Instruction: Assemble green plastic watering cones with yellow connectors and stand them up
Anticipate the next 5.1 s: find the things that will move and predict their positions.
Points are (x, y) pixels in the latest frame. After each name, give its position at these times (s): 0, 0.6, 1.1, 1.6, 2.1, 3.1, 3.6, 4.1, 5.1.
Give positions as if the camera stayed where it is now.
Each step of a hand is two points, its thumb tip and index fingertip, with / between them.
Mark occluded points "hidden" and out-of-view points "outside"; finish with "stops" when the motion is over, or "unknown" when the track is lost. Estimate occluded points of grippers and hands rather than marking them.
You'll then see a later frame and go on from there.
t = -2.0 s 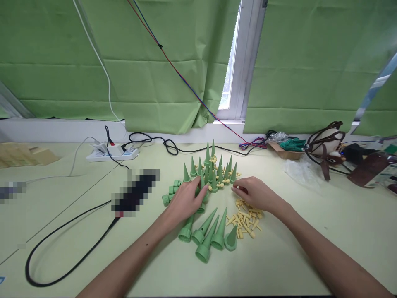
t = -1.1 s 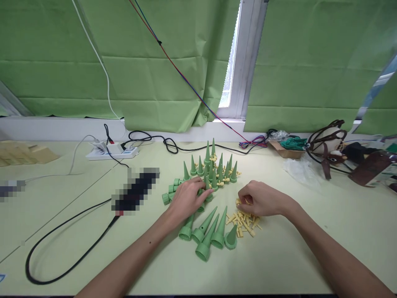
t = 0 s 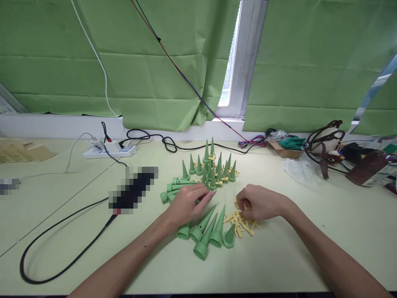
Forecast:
yellow plastic connector: (239, 207) (231, 190) (217, 196) (220, 196) (218, 193) (218, 193) (220, 190) stops
left hand: (213, 193)/(205, 205) (214, 195)/(214, 199) (215, 197)/(218, 198) (212, 194)/(214, 199) (211, 191)/(212, 196) (213, 194)/(211, 201) (209, 184)/(206, 183) (207, 185)/(207, 187) (209, 191)/(206, 196)
right hand: (246, 213)/(248, 213) (232, 189)/(234, 193) (219, 199)/(221, 203) (218, 199)/(216, 198) (217, 202)/(213, 194) (219, 196)/(218, 200) (222, 191)/(222, 194) stops

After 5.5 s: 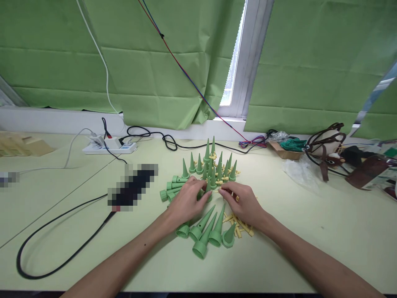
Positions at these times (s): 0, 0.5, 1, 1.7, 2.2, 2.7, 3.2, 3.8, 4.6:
green plastic watering cone: (202, 193) (210, 188) (211, 188) (211, 190) (212, 190) (212, 189) (214, 191) (215, 195) (217, 190)
left hand: (210, 191)/(205, 197) (213, 187)/(205, 193) (214, 188)/(206, 194) (214, 189)/(208, 195) (215, 190)/(209, 195) (215, 192)/(210, 195) (215, 196)/(213, 197) (216, 198)/(219, 195) (209, 186)/(208, 200)

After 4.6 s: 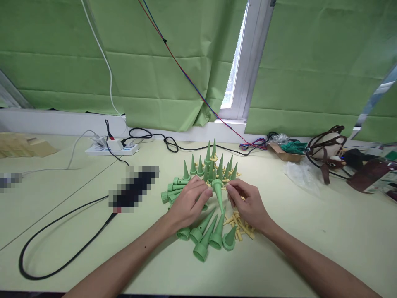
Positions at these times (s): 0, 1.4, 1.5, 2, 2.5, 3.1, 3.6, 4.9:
green plastic watering cone: (218, 192) (218, 194) (218, 194) (219, 191) (216, 200) (216, 194) (216, 193) (215, 197)
left hand: (210, 188)/(209, 202) (216, 197)/(215, 198) (216, 197)/(215, 198) (218, 200)/(208, 201) (213, 191)/(203, 209) (219, 199)/(209, 209) (220, 205)/(210, 206) (216, 202)/(219, 196)

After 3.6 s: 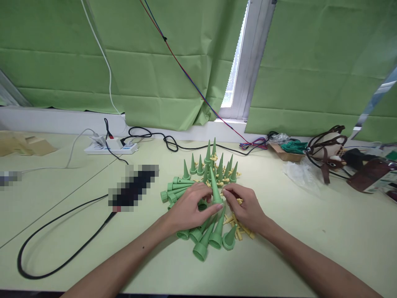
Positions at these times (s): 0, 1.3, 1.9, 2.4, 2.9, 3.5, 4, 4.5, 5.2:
left hand: (220, 205)/(210, 206) (216, 202)/(219, 195) (213, 199)/(221, 192) (214, 191)/(210, 205) (217, 195)/(208, 208) (219, 200)/(211, 205) (220, 202)/(205, 203) (214, 199)/(217, 196) (209, 196)/(219, 195)

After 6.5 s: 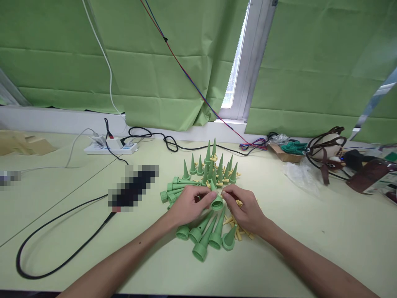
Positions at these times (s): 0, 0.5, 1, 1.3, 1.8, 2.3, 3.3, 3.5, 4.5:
left hand: (217, 192)/(204, 207) (220, 198)/(209, 205) (220, 203)/(208, 204) (218, 204)/(210, 205) (212, 201)/(220, 199) (214, 199)/(214, 192) (219, 197)/(210, 206) (219, 199)/(210, 204) (218, 203)/(207, 204)

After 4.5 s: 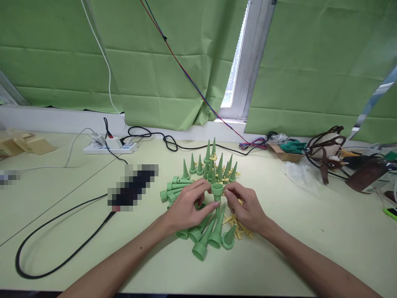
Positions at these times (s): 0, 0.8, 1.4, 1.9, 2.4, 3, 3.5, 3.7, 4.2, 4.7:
green plastic watering cone: (218, 193) (220, 197) (220, 203) (218, 200) (217, 198) (216, 196) (216, 194) (216, 196) (219, 200) (219, 195)
left hand: (217, 202)/(207, 203) (215, 202)/(220, 197) (211, 200)/(221, 201) (209, 201)/(210, 200) (216, 194)/(207, 205) (220, 202)/(208, 208) (219, 208)/(208, 208) (219, 205)/(211, 207) (216, 204)/(220, 201) (215, 200)/(219, 190)

